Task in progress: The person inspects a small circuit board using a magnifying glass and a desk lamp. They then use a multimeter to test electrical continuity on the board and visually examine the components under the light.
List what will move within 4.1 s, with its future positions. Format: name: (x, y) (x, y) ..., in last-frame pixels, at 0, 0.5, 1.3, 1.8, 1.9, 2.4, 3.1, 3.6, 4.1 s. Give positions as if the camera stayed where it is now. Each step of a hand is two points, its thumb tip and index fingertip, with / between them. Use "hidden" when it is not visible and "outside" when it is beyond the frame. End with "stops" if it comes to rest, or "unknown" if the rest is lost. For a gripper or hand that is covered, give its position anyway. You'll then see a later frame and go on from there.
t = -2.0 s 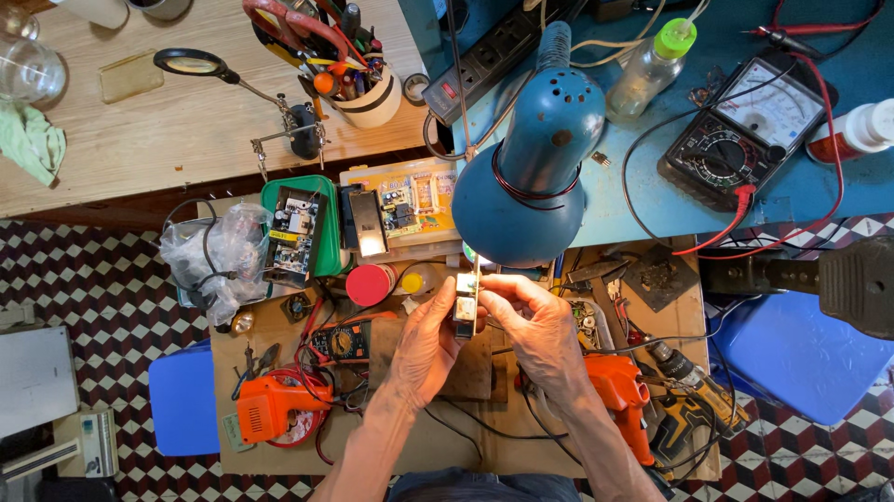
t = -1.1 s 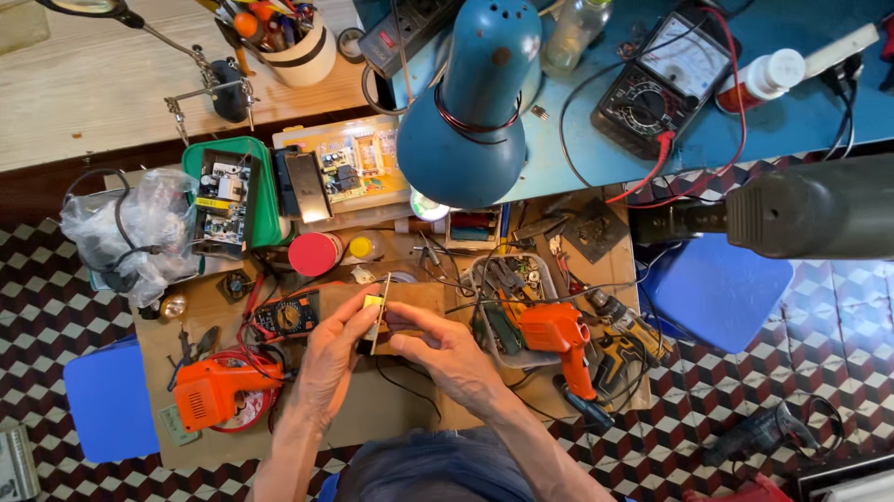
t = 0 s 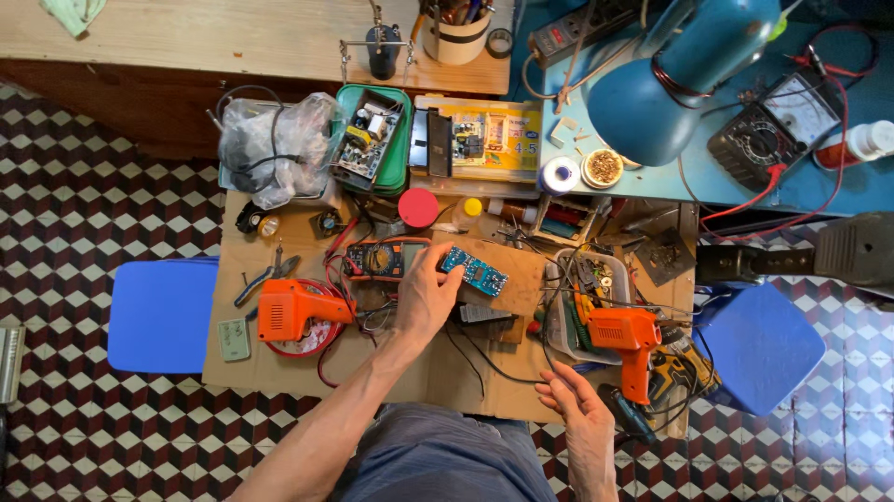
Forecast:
small blue circuit board: (475, 272) (453, 286) stops
orange digital multimeter: (384, 259) (384, 259) (384, 259) (384, 259) (384, 259) (407, 268) (411, 260) (396, 289) (366, 304)
red multimeter test probe: hidden (396, 304) (392, 318) (424, 328) (452, 320) (508, 357) (504, 370) (503, 367) (499, 359)
black multimeter test probe: hidden hidden hidden (448, 314) (489, 309) (488, 351) (491, 358) (492, 354) (481, 346)
left hand: (461, 269)/(449, 246) (387, 315)/(396, 331) (383, 325)/(380, 332) (431, 456)/(445, 439) (431, 440)/(444, 422) (407, 286)/(395, 243) (418, 286)/(395, 242) (412, 306)/(371, 270) (362, 315)/(361, 286)
right hand: (562, 383)/(558, 367) (533, 369)/(525, 388) (513, 375)/(509, 376) (469, 337)/(435, 320) (471, 341)/(453, 306) (499, 375)/(509, 339) (500, 383)/(498, 355) (498, 375)/(496, 351) (493, 370)/(491, 345)

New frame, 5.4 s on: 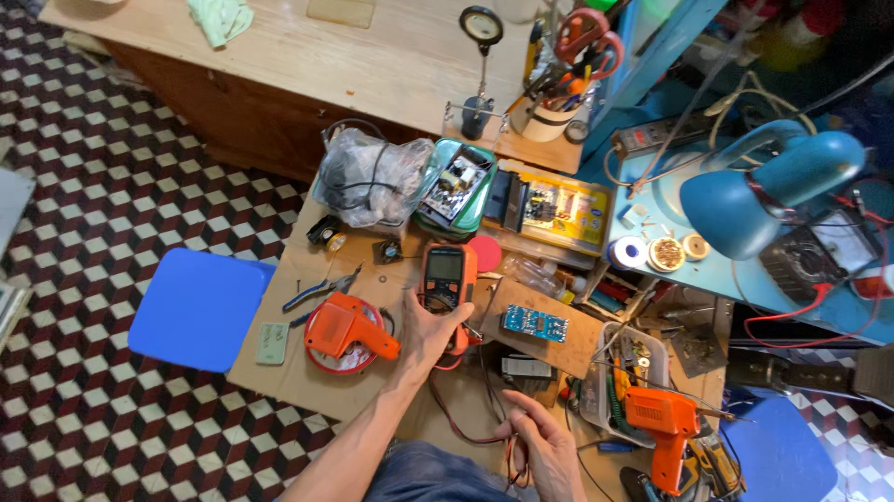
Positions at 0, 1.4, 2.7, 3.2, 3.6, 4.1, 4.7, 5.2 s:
left hand: (468, 309)/(426, 285) (436, 307)/(428, 307) (446, 305)/(440, 314) (433, 317)/(428, 297) (440, 313)/(426, 304) (444, 308)/(427, 306) (421, 333)/(399, 303) (438, 313)/(429, 304)
right hand: (519, 413)/(509, 394) (519, 422)/(511, 405) (522, 434)/(514, 419) (513, 424)/(506, 412) stops

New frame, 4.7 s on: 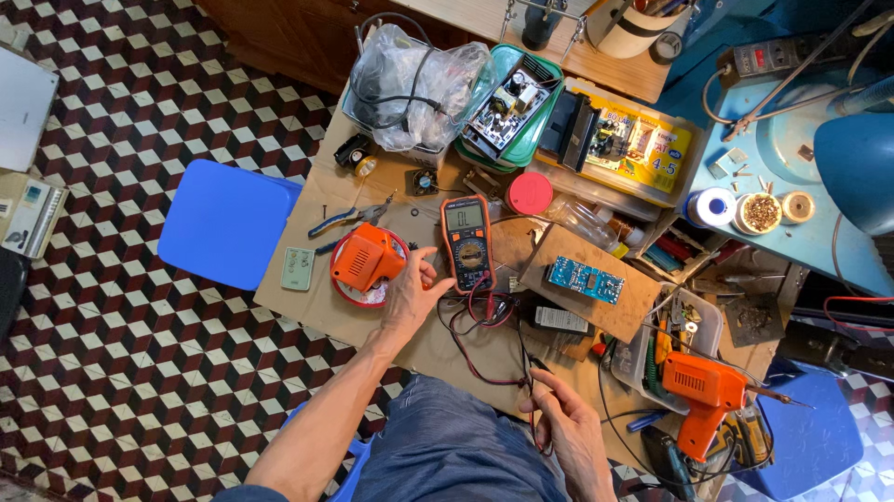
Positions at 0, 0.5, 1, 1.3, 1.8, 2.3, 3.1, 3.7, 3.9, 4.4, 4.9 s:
red multimeter test probe: (542, 374) (548, 374) (548, 377) (552, 382) (559, 371) (605, 386) (678, 413) (675, 351) (653, 296) (608, 330) (612, 323)
black multimeter test probe: (527, 371) (530, 368) (536, 366) (539, 373) (543, 352) (570, 359) (549, 278) (522, 258) (515, 293) (544, 266) (546, 284)
left hand: (454, 285)/(433, 251) (474, 264)/(465, 255) (478, 262)/(465, 260) (479, 263)/(466, 259) (560, 346)/(571, 361) (589, 359)/(590, 353) (541, 260)/(556, 251) (559, 265)/(563, 254) (550, 287)/(553, 278) (572, 265)/(569, 252) (575, 288)/(569, 279)
right hand: (542, 391)/(534, 376) (545, 392)/(538, 377) (544, 392)/(536, 375) (549, 398)/(543, 378) (521, 434)/(525, 436) (656, 386)/(635, 365) (684, 427)/(687, 377) (662, 334)/(675, 313) (638, 287)/(646, 266) (600, 321)/(604, 300) (614, 312)/(610, 299)

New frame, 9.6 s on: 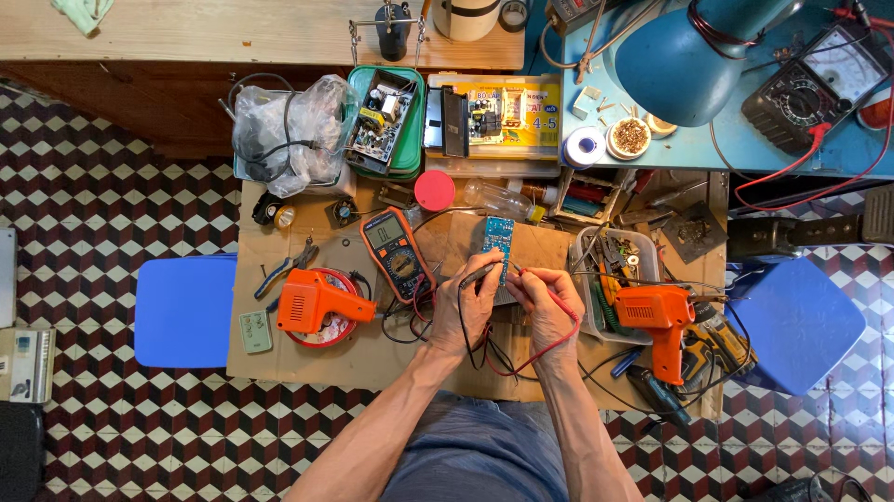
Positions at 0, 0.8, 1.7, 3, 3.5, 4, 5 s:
red multimeter test probe: (539, 286) (536, 278) (541, 278) (540, 278) (540, 278) (536, 276) (586, 357)
black multimeter test probe: (478, 273) (472, 271) (474, 261) (474, 263) (474, 262) (470, 265) (566, 362)
left hand: (496, 270)/(496, 255) (494, 267)/(493, 251) (497, 256)/(496, 246) (500, 258)/(499, 247) (499, 260)/(499, 247) (491, 262)/(491, 250) (523, 345)/(518, 292)
right hand: (530, 275)/(530, 273) (529, 273)/(531, 271) (534, 268)/(532, 265) (533, 270)/(530, 267) (534, 270)/(531, 268) (529, 269)/(527, 267) (595, 339)/(580, 333)

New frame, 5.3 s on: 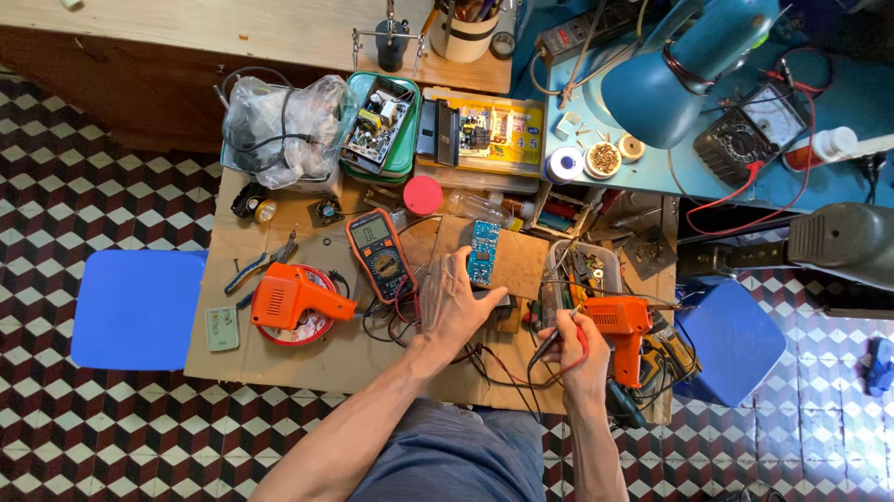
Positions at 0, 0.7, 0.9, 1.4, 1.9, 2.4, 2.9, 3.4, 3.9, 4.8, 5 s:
small blue circuit board: (483, 254) (554, 229) (579, 211) (575, 177) (568, 173) (570, 172) (569, 172) (565, 178) stops
red multimeter test probe: (580, 335) (559, 298) stops
black multimeter test probe: (546, 344) (539, 322) stops
left hand: (498, 290)/(463, 249) (550, 251)/(548, 211) (572, 231)/(566, 190) (542, 173)/(547, 171) (539, 170)/(543, 164) (552, 163)/(546, 156) (548, 166)/(546, 163) (540, 160)/(547, 164) (544, 157)/(549, 167) (539, 164)/(539, 166) (540, 166)/(539, 165)
right hand: (565, 315)/(556, 315) (594, 224)/(579, 217) (605, 203)/(596, 192) (608, 173)/(598, 168) (604, 167)/(596, 164) (605, 169)/(595, 164) (608, 164)/(606, 156) (601, 170)/(592, 167) stops

